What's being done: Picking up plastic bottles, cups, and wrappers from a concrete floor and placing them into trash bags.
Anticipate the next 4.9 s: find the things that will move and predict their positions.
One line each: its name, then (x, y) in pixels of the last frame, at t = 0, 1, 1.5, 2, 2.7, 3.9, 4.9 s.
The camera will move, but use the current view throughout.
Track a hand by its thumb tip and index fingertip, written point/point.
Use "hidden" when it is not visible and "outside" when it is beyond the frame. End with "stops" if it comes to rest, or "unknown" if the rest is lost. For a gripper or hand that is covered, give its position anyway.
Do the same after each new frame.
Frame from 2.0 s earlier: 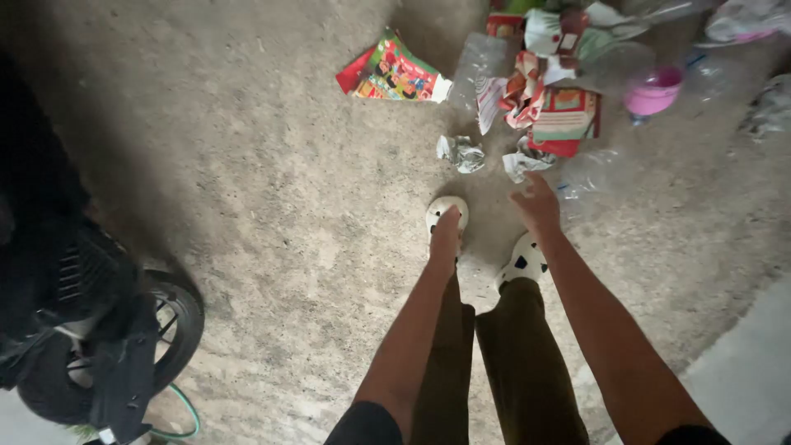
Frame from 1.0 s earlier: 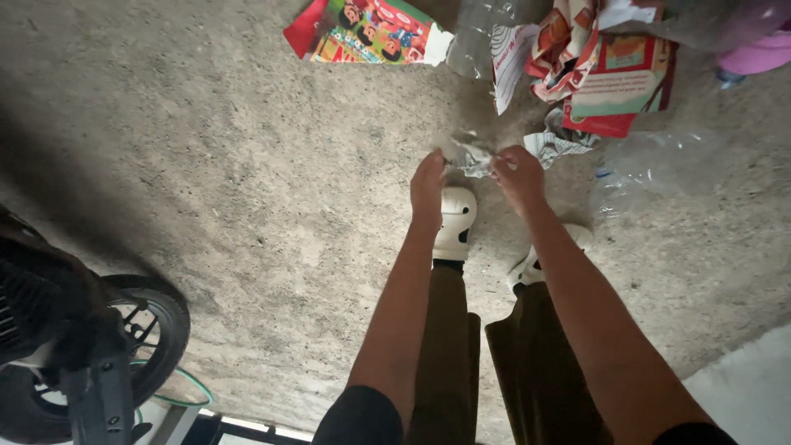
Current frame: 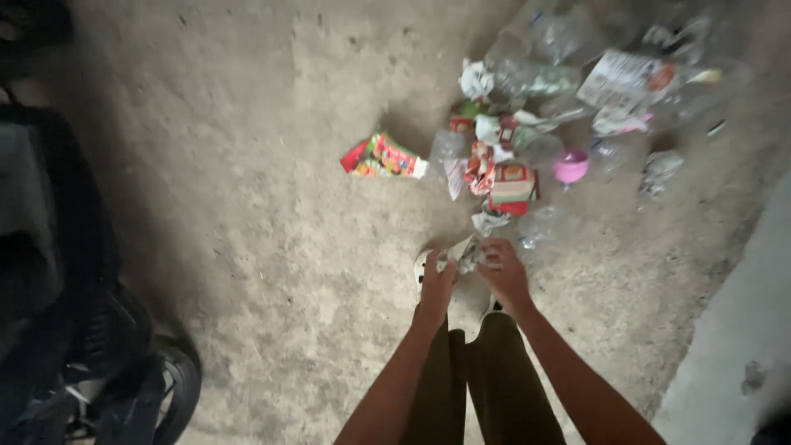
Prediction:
crumpled printed paper: (463, 253) outside outside outside outside outside outside
left hand: (453, 261)/(444, 249) (518, 393)/(518, 379) outside outside outside outside outside
right hand: (476, 267)/(485, 242) (542, 444)/(574, 396) outside outside outside outside outside

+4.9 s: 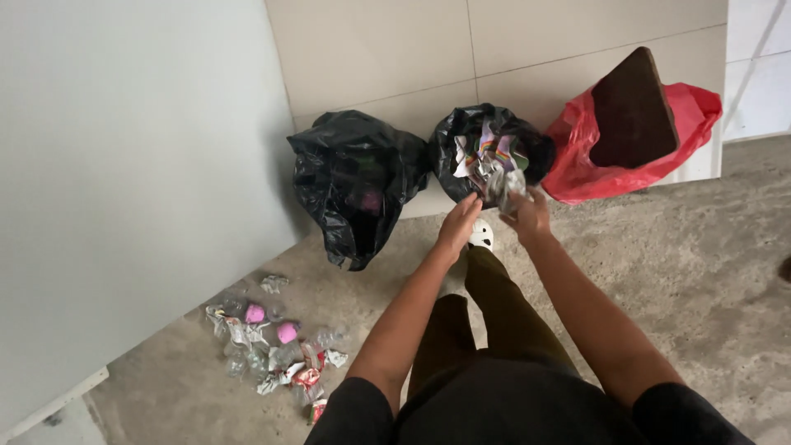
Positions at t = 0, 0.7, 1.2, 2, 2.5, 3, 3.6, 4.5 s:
crumpled printed paper: (506, 187) (466, 193) stops
clear plastic cup: (324, 337) (324, 337) (324, 337) (324, 337) (324, 337) (324, 337) (324, 337) (308, 348)
left hand: (478, 201)/(476, 194) (461, 225)/(462, 219) (412, 282)/(417, 269) (361, 397)/(359, 388) outside outside outside/(326, 437) (298, 378)/(302, 373)
right hand: (512, 192)/(525, 186) (493, 222)/(504, 212) (445, 262)/(451, 244) (383, 343)/(386, 326) (349, 393)/(355, 374) (338, 407)/(342, 392) (296, 400)/(298, 385) (296, 363)/(289, 354)

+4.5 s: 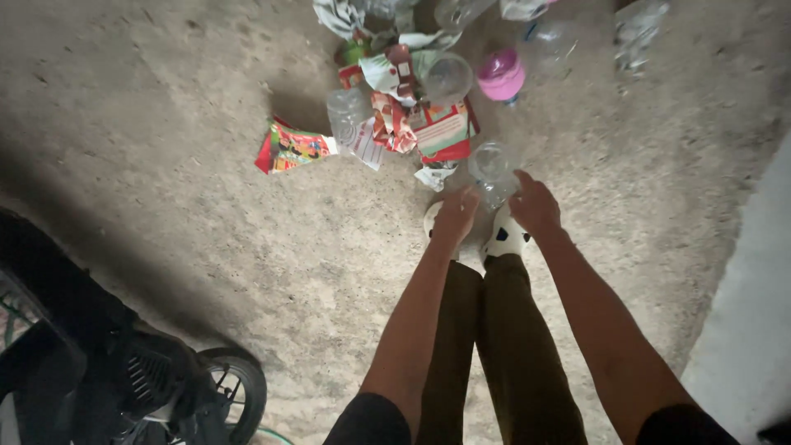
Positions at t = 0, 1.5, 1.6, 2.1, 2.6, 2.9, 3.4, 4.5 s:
clear plastic cup: (492, 167) (537, 231) (557, 245) (610, 362) outside outside outside outside
left hand: (476, 196)/(468, 185) (534, 241)/(499, 206) (551, 258)/(518, 216) (591, 367)/(573, 299) outside/(632, 407) outside outside outside
right hand: (512, 196)/(517, 169) (558, 287)/(556, 281) (578, 305)/(580, 300) outside outside outside outside outside

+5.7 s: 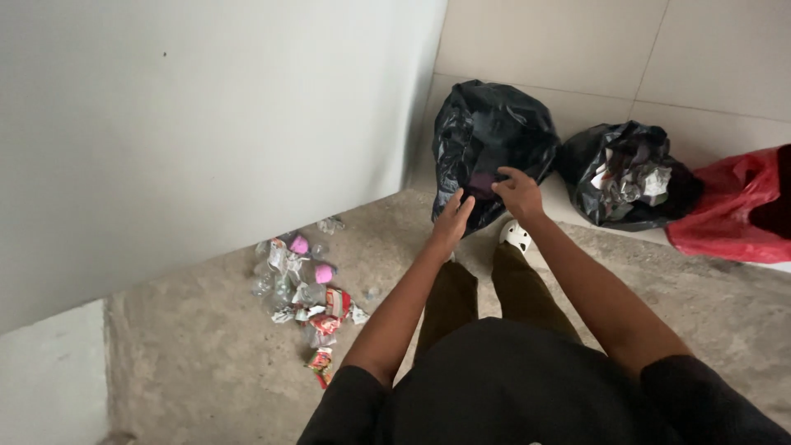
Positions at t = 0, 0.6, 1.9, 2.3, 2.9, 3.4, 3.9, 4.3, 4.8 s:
clear bottle top with blue cap: (373, 294) (373, 294) (373, 294) (373, 294) (373, 294) (373, 294) (373, 294) (373, 294) (343, 276)
left hand: (473, 197)/(461, 188) (468, 210)/(465, 204) (383, 364)/(393, 354) (368, 372)/(379, 361) (344, 385)/(355, 373) (350, 356)/(361, 348) (369, 307)/(372, 303) (358, 286)/(363, 285) (354, 277)/(359, 273)
right hand: (493, 185)/(501, 167) (487, 212)/(487, 202) (405, 335)/(407, 325) (382, 351)/(384, 342) (351, 339)/(355, 330) (354, 304)/(357, 297) (371, 277)/(373, 273) (368, 275)/(372, 266) (373, 268)/(375, 266)

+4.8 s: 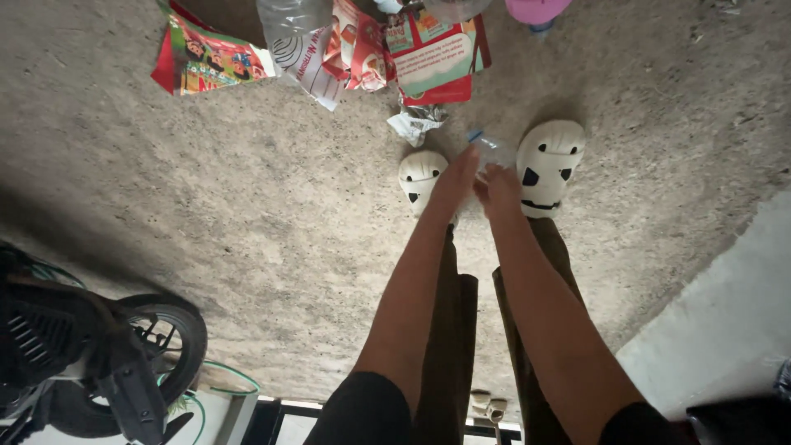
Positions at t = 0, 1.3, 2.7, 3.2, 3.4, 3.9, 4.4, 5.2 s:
clear bottle top with blue cap: (491, 152) (536, 281) outside outside outside outside outside outside
left hand: (475, 154)/(474, 145) (512, 331)/(500, 301) outside outside outside outside outside outside
right hand: (490, 164)/(491, 161) (606, 372)/(591, 361) outside outside outside outside outside outside

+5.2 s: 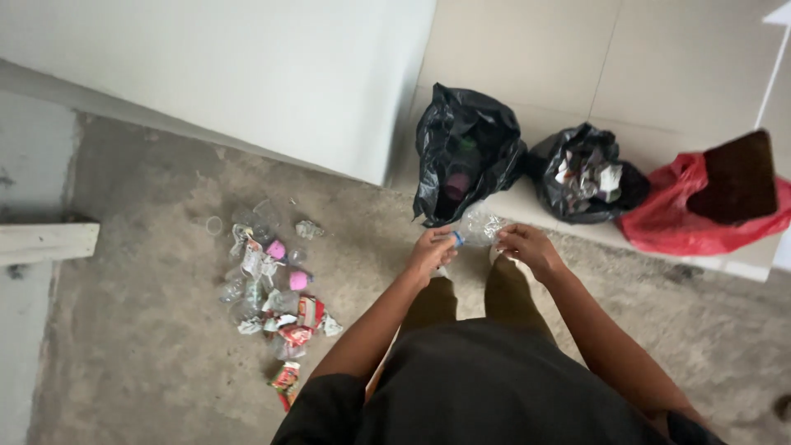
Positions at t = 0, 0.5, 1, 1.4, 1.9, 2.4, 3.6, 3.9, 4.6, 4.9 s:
clear bottle top with blue cap: (478, 231) (481, 139) hidden hidden hidden hidden hidden hidden hidden hidden
left hand: (454, 238)/(450, 230) (470, 158)/(465, 155) (468, 161)/(472, 159) (459, 196)/(466, 190) (426, 272)/(433, 259) (382, 358)/(388, 340) (310, 370)/(321, 358) (299, 349)/(304, 338) (318, 296)/(315, 294) (310, 281)/(306, 280)
right hand: (501, 233)/(498, 235) (503, 152)/(505, 141) (495, 157)/(494, 148) (478, 186)/(474, 177) (459, 236)/(455, 227) (420, 296)/(418, 285) (327, 289)/(329, 283) (319, 270)/(321, 264) (321, 264)/(317, 255) (309, 266)/(299, 260)

